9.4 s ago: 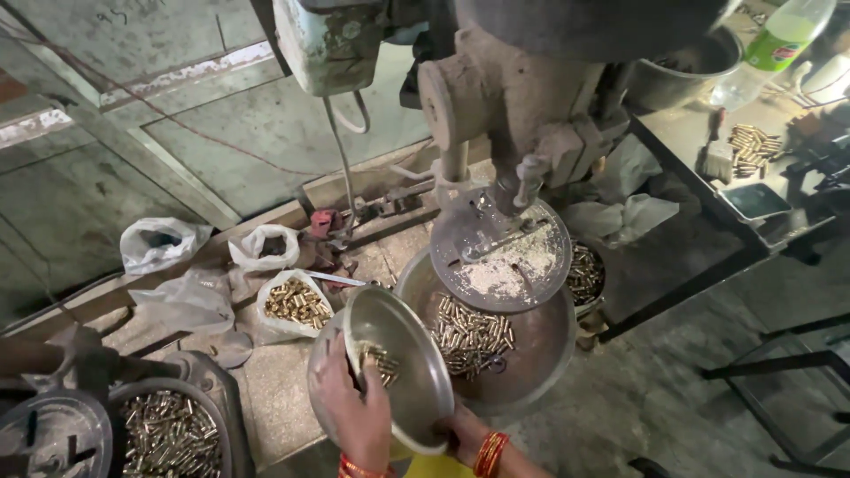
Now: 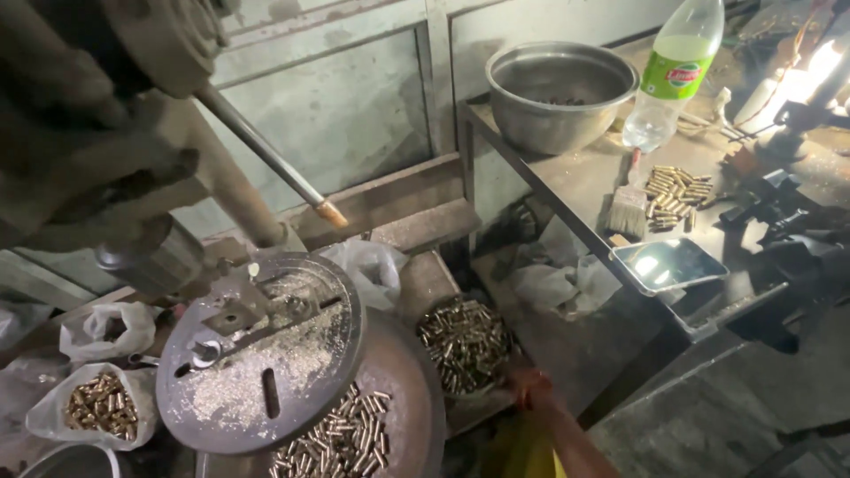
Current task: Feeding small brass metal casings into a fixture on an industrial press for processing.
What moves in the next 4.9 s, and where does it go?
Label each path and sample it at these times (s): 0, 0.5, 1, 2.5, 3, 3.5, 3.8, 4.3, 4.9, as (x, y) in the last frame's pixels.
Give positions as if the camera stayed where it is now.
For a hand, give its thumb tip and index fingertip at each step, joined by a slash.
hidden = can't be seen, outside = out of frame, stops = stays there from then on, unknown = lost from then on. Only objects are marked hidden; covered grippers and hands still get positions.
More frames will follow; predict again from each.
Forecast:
small round container full of brass casings: (465, 347) (448, 340) (458, 338) stops
round metal casing holder: hidden (359, 472) (359, 472) hidden hidden hidden outside outside outside
right hand: (473, 372)/(485, 362) (501, 351)/(506, 344) (493, 377)/(485, 362) (437, 382)/(435, 366) (454, 336)/(449, 318) (457, 330)/(456, 319) (432, 367)/(428, 351) outside outside

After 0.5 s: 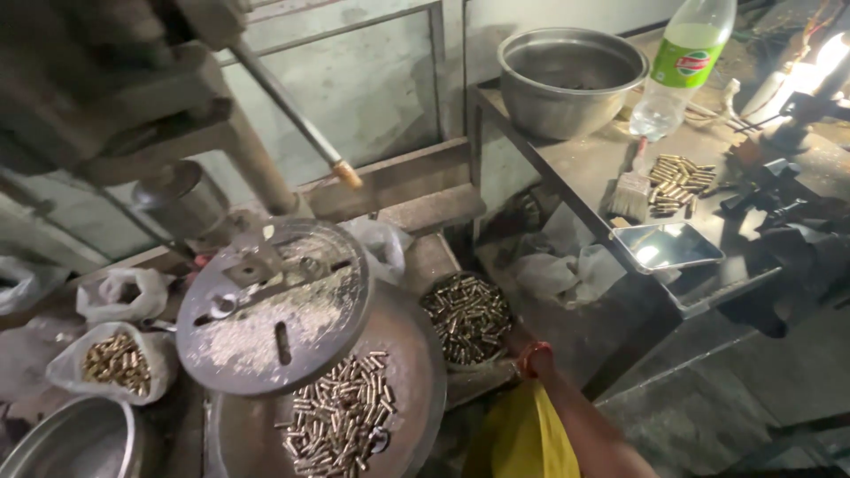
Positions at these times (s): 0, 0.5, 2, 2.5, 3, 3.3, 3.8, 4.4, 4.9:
round metal casing holder: (379, 437) (379, 437) hidden hidden hidden (347, 470) outside (386, 476) (292, 389)
small brass casing: hidden hidden hidden hidden hidden hidden (379, 463) (392, 470) (298, 357)
right hand: (517, 335)/(523, 329) (509, 357)/(502, 343) (455, 357)/(454, 342) (472, 318)/(468, 300) (475, 312)/(475, 302) (453, 339)/(450, 323) (403, 454)/(385, 451) (414, 474)/(385, 467) outside/(437, 471)

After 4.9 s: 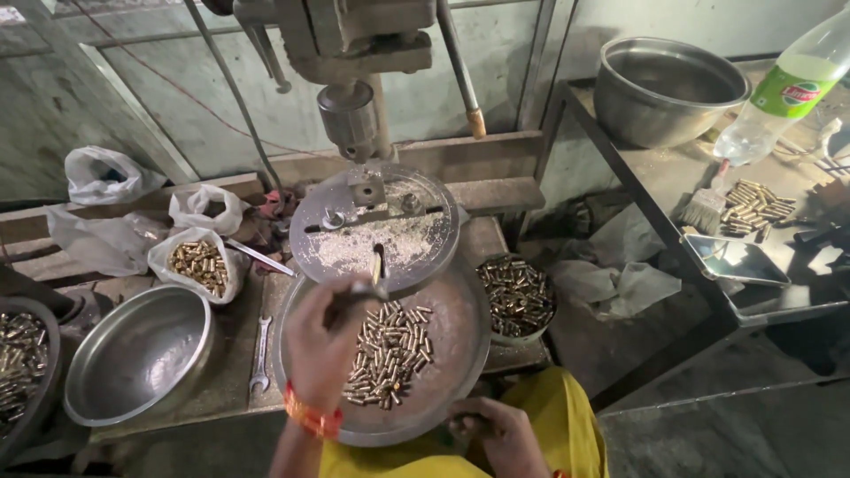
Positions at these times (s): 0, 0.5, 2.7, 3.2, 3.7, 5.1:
round metal casing holder: (368, 292) (367, 216) (364, 203) (364, 203) (354, 199) (350, 199)
press lever with orange tip: (461, 72) (461, 72) (461, 72) (461, 72) (461, 72) (448, 28)
small brass casing: (376, 268) (367, 194) hidden hidden (359, 184) hidden
left hand: (373, 302)/(365, 278) (360, 223)/(357, 200) outside (321, 187)/(279, 132) (373, 203)/(337, 152) (374, 207)/(335, 159)

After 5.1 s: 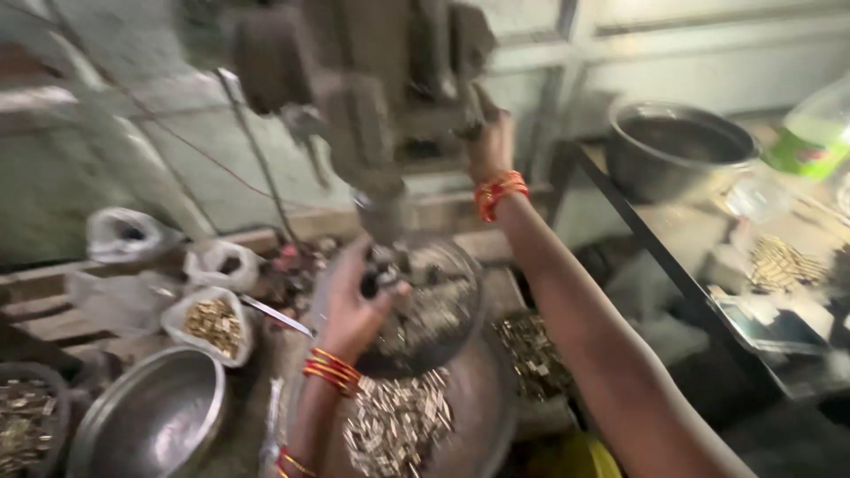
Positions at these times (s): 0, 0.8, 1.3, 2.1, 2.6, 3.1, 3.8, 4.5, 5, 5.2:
round metal casing holder: (382, 280) (395, 287) (363, 307) (396, 322) (395, 293) (387, 282) (395, 290) (388, 310) (410, 320) (400, 320)
press lever with orange tip: (478, 117) (488, 153) (488, 153) (488, 153) (488, 153) (480, 126) (487, 150) stops
small brass casing: hidden hidden (519, 294) (415, 310) (394, 275) (396, 270) hidden hidden hidden hidden
left hand: (407, 289)/(368, 239) (396, 295)/(399, 264) (373, 316)/(364, 295) (392, 322)/(399, 302) (384, 299)/(385, 274) (401, 288)/(365, 236) (398, 298)/(392, 268) (397, 316)/(393, 290) (406, 323)/(408, 301) (398, 324)/(400, 302)
right hand: (471, 120)/(479, 100) (504, 356)/(505, 351) (518, 298)/(511, 287) (430, 301)/(424, 294) (455, 309)/(447, 293) (460, 145)/(473, 103) (511, 309)/(514, 306) (528, 319)/(523, 311) (447, 303)/(443, 293) (441, 298)/(436, 290)

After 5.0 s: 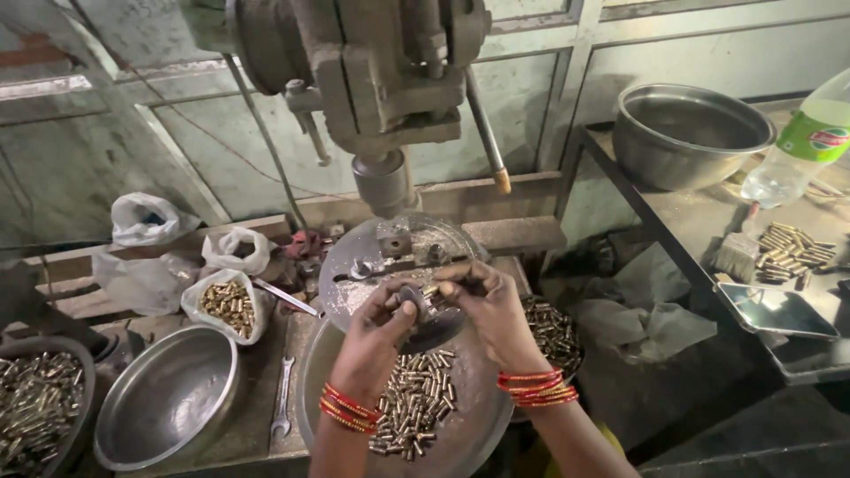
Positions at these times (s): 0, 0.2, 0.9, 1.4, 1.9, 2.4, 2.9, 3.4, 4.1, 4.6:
round metal casing holder: (410, 301) (401, 301) (389, 271) (396, 263) (396, 256) (397, 256) (399, 253) (383, 284) (401, 304) (368, 276)
press lever with orange tip: (487, 130) (487, 130) (487, 130) (487, 130) (482, 97) (487, 121) stops
small brass casing: (430, 289) (428, 280) (393, 253) (400, 246) (398, 243) hidden hidden hidden hidden hidden
small brass casing: hidden hidden hidden hidden hidden hidden hidden (514, 282) (421, 291) (369, 256)
left hand: (406, 304)/(408, 283) (398, 305)/(400, 284) (393, 277)/(384, 257) (393, 267)/(378, 234) (406, 262)/(368, 212) (413, 266)/(378, 226) (402, 263)/(405, 234) (400, 292)/(398, 272) (394, 303)/(411, 290) (374, 283)/(362, 263)
right hand: (446, 284)/(443, 274) (440, 279)/(436, 271) (444, 285)/(437, 267) (492, 258)/(478, 242) (474, 111)/(480, 79) (485, 171)/(489, 149) (533, 335)/(535, 334) (526, 290)/(524, 281) (438, 291)/(426, 270) (397, 253)/(413, 263)

